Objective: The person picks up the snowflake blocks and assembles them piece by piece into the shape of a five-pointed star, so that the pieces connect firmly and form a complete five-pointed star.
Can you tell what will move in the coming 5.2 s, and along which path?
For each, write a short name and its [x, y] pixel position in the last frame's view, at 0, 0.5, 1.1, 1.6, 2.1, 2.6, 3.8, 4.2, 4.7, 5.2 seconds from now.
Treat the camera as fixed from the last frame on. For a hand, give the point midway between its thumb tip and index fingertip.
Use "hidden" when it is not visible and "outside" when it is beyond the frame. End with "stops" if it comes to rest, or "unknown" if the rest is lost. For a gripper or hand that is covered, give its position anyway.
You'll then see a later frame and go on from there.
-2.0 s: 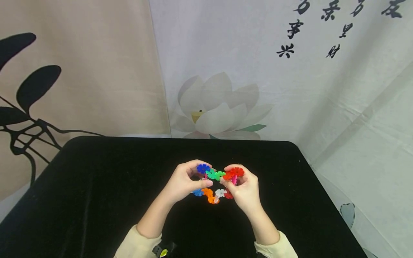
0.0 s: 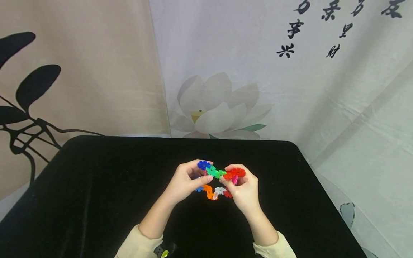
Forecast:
multicolored snowflake block star: [217, 182] [217, 183] [216, 183] [216, 183] [216, 184] [218, 181] [218, 189] [223, 193] stops
left hand: [208, 171] [207, 173] [206, 172] [207, 172] [208, 173] [210, 171] [212, 176] [218, 186] stops

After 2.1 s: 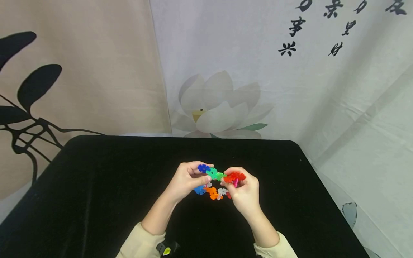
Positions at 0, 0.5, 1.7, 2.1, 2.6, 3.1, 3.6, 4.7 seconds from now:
multicolored snowflake block star: [217, 183] [219, 181] [220, 189] [224, 193] [221, 194] [221, 194] [213, 176] [213, 181]
left hand: [209, 173] [211, 170] [213, 176] [219, 185] [218, 185] [217, 183] [198, 161] [190, 172]
right hand: [220, 176] [221, 172] [222, 169] [222, 175] [220, 177] [219, 174] [230, 165] [228, 171]

